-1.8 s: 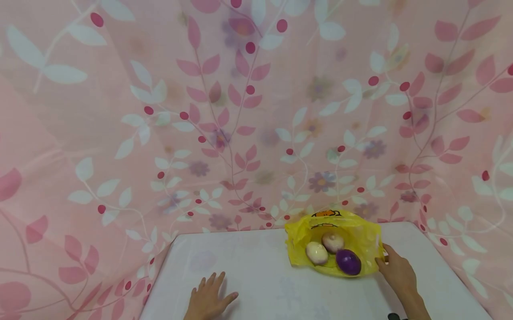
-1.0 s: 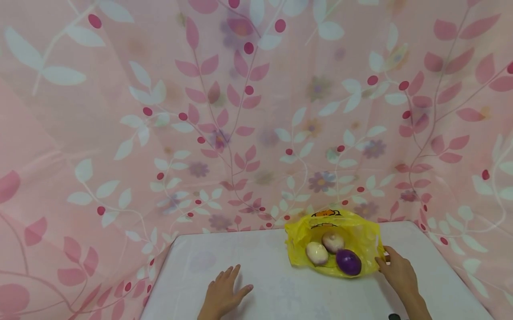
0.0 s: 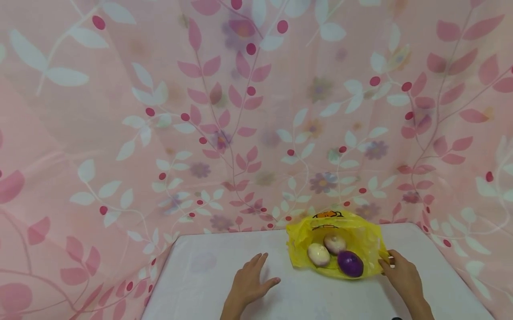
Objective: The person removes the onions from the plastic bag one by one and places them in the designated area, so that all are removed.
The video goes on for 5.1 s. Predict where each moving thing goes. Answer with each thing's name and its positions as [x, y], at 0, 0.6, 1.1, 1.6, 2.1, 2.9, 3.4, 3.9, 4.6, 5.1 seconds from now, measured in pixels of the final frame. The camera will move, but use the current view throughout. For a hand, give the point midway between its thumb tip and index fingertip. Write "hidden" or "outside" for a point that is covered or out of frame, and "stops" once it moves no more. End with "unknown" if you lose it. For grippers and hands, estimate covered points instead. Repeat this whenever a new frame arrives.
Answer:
left hand: [272, 268] [286, 262] [298, 262] [306, 259] [312, 259] [317, 256] [319, 254] [321, 256] stops

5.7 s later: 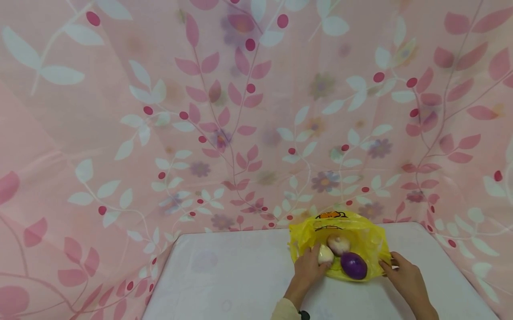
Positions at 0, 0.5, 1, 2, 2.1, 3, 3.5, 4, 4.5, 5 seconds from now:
cream-white onion: [324, 256] [325, 258] [326, 260] [322, 262] [321, 262] [312, 260] [302, 257] [293, 254] [279, 250] [271, 249]
left hand: [325, 255] [326, 259] [328, 263] [323, 262] [322, 262] [313, 260] [304, 257] [294, 253] [280, 250] [271, 249]

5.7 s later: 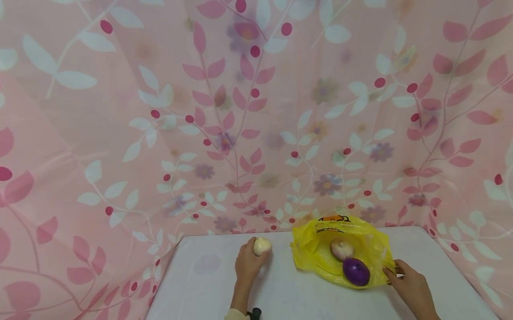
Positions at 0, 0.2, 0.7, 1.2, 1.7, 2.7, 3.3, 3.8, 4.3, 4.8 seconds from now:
cream-white onion: [261, 248] [259, 248] [257, 250] [256, 250] [254, 251] stops
left hand: [261, 247] [259, 247] [256, 250] [255, 249] [253, 250] [251, 246] [261, 243] [273, 246] [288, 252] [304, 259]

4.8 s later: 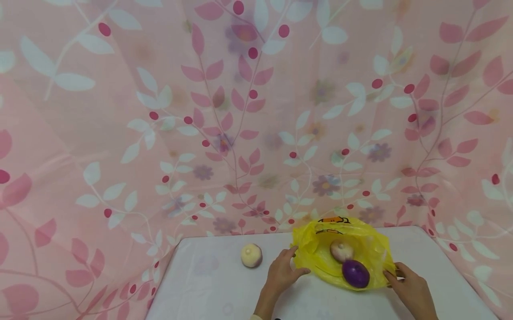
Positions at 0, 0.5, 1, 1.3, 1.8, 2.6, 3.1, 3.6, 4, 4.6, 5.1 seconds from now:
left hand: [303, 260] [314, 264] [325, 266] [330, 266] [338, 268] [348, 271] [354, 276] [358, 277] stops

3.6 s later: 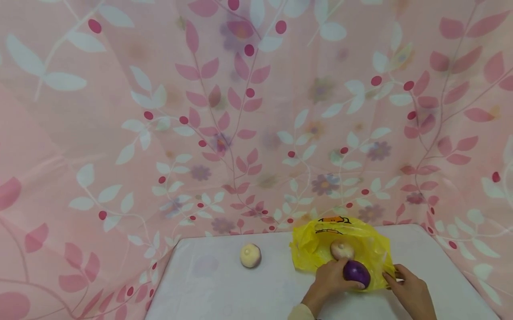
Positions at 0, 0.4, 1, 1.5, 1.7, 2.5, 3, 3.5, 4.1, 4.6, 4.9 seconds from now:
purple onion: [356, 275] [357, 276] [358, 275] [356, 274] [354, 274] [344, 269] [336, 267] [328, 265] [319, 263] [311, 260] [307, 259]
left hand: [357, 276] [359, 277] [359, 277] [357, 277] [357, 277] [345, 271] [337, 270] [330, 267] [321, 263] [312, 261] [308, 260]

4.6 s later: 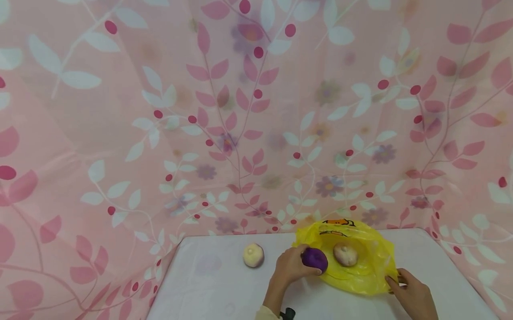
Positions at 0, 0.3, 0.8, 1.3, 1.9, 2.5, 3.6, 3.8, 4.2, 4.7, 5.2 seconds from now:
purple onion: [314, 260] [311, 260] [297, 255] [283, 251] [270, 248] [259, 246] [236, 245] [233, 245] [229, 250] [230, 255] [231, 258]
left hand: [315, 262] [311, 261] [297, 255] [282, 251] [268, 249] [256, 246] [233, 245] [230, 245] [225, 249] [226, 255] [226, 257]

